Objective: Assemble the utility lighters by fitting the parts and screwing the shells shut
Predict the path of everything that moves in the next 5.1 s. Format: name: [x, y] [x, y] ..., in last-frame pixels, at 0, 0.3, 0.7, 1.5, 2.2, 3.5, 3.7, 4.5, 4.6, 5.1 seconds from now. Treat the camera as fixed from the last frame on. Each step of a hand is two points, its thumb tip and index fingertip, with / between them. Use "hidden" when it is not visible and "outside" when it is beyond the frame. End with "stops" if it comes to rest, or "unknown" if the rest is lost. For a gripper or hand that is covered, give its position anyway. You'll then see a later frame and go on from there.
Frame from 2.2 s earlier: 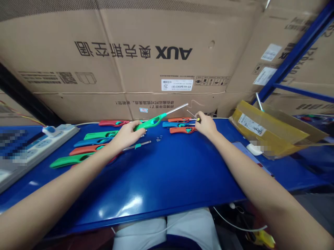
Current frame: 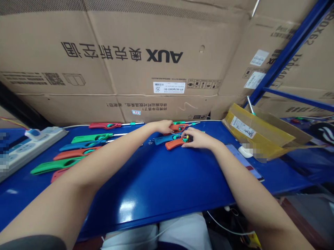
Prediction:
black and yellow screwdriver: [187, 139] [188, 139] [188, 137] [176, 141] [169, 151] [153, 152] stops
orange utility lighter: [180, 142] [179, 141] [180, 141] [173, 140] [179, 137] stops
orange lighter shell half: [177, 124] [177, 122] [153, 132] [143, 164] [147, 162] [152, 188] stops
orange lighter shell half: [178, 126] [178, 124] [153, 135] [147, 170] [146, 176] [151, 165] stops
metal nozzle tube with wires: hidden hidden [175, 129] [181, 162] [180, 162] [164, 159] [166, 152] [166, 158] [166, 159] [166, 163]
teal plastic trigger: hidden [179, 125] [158, 135] [153, 170] [156, 165] stops
clear gas reservoir with valve: hidden hidden hidden hidden [140, 175] [145, 163] [145, 163] [146, 162] [145, 164] [143, 169]
right hand: [183, 146]/[182, 139] [183, 145]/[181, 138] [184, 143]/[182, 136] [183, 143]/[172, 132] [171, 154]/[177, 150] [168, 157]/[168, 159] [168, 154]/[168, 154] [158, 162]/[159, 162] [159, 163]/[161, 166] [165, 162]/[168, 165]

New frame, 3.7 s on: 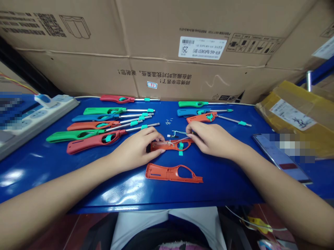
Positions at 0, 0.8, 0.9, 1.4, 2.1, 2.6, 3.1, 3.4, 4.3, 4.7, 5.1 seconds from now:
orange lighter shell half: [169, 145] [169, 144] [168, 143] [170, 144] [172, 141] [174, 136] stops
metal nozzle tube with wires: [188, 135] [189, 142] [189, 143] [190, 147] [195, 149] [200, 149] [208, 141] [205, 151] [226, 146] stops
teal plastic trigger: [181, 148] [181, 148] [181, 148] [181, 148] [180, 140] [178, 148] stops
clear gas reservoir with valve: [164, 144] [166, 143] [166, 145] [163, 150] [164, 154] [165, 153] [164, 144] stops
left hand: [164, 150]/[164, 144] [166, 146]/[166, 142] [166, 149]/[167, 146] [161, 154]/[162, 153] [166, 157]/[167, 148] [163, 156]/[164, 148] [164, 170]/[162, 156] [161, 174]/[155, 165] [164, 153]/[170, 135] [163, 156]/[170, 135] [167, 156]/[169, 136]
right hand: [191, 136]/[190, 137] [181, 145]/[180, 145] [181, 146]/[182, 149] [189, 146]/[190, 150] [182, 138]/[185, 143] [200, 149]/[200, 146] [205, 144]/[202, 144] [203, 153]/[202, 154] [178, 147]/[179, 146] [176, 151]/[179, 147] [186, 137]/[185, 136]

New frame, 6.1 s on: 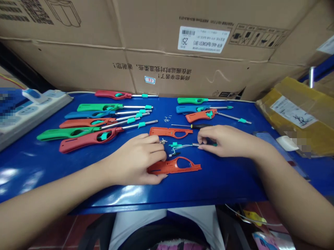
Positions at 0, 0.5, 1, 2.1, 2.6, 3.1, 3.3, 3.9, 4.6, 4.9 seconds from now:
orange lighter shell half: [173, 166] [170, 156] [168, 156] [170, 154] [170, 154] [168, 153] stops
metal nozzle tube with wires: [206, 145] [209, 148] [208, 149] [201, 148] [200, 146] [201, 142] [201, 143] [201, 147] [199, 151] [191, 151]
left hand: [166, 175]/[161, 164] [163, 164]/[158, 155] [165, 171]/[165, 151] [165, 157]/[167, 155] [164, 156]/[167, 153] [166, 166]/[170, 148] [164, 164]/[171, 149] [164, 162]/[170, 151] [162, 158]/[170, 149] [163, 158]/[170, 149]
right hand: [202, 148]/[203, 147] [202, 154]/[204, 150] [201, 153]/[204, 151] [201, 151]/[200, 150] [198, 149]/[196, 150] [197, 144]/[197, 145] [198, 144]/[198, 146] [199, 148]/[203, 151] [193, 151]/[197, 152] [188, 155]/[186, 153]

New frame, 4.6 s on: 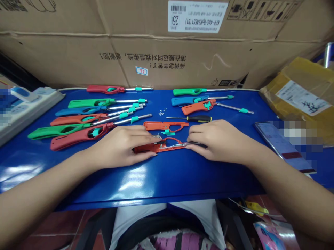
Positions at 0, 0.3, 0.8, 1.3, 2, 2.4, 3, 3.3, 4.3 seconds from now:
metal nozzle tube with wires: [194, 144] [185, 144] [181, 145] [181, 143] [183, 143] [181, 144] [189, 140] [182, 142] [183, 141]
right hand: [188, 145]/[192, 145] [182, 149]/[181, 147] [177, 152]/[177, 149] [174, 149]/[175, 148] [177, 149]/[176, 148] [175, 150]/[173, 149] [182, 155]/[179, 157] [177, 149]/[174, 148] [178, 148]/[178, 146]

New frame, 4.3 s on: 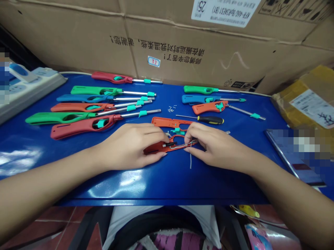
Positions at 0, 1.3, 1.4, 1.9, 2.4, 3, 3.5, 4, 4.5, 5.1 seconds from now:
metal nozzle tube with wires: [194, 142] [193, 143] [193, 144] [193, 146] [193, 146] [194, 146] [196, 146] [198, 147] [198, 147] [231, 141]
left hand: [163, 152]/[167, 145] [166, 151]/[169, 149] [166, 151]/[168, 149] [168, 162]/[169, 152] [165, 158]/[169, 155] [166, 158]/[168, 157] [165, 157]/[172, 150] stops
right hand: [188, 148]/[189, 146] [190, 145]/[185, 148] [189, 145]/[186, 148] [191, 148]/[187, 150] [190, 150]/[186, 151] [187, 149]/[186, 152] [190, 148]/[186, 151] [190, 148]/[188, 150] [192, 150]/[187, 150] [181, 135]/[179, 131]

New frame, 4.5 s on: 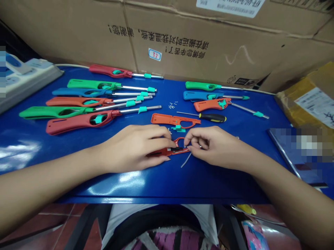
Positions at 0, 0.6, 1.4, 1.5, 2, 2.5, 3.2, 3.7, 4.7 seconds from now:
metal nozzle tube with wires: [199, 146] [235, 140] [238, 140] [238, 140] [239, 142] [241, 144] hidden hidden hidden
teal plastic trigger: [179, 128] [181, 130] [182, 148] [181, 148] stops
left hand: [167, 156]/[174, 148] [166, 153]/[175, 148] [168, 150]/[176, 147] [169, 150]/[175, 148] [169, 150]/[175, 147] [170, 150]/[175, 147] [170, 151]/[175, 149] [168, 149]/[174, 145] [168, 158]/[172, 148]
right hand: [193, 148]/[188, 148] [182, 132]/[180, 129] [184, 148]/[183, 147] [183, 148]/[183, 147] [181, 146]/[184, 145] [181, 146]/[182, 143] [181, 148]/[183, 144] [184, 141]/[185, 140] [189, 152]/[192, 157]

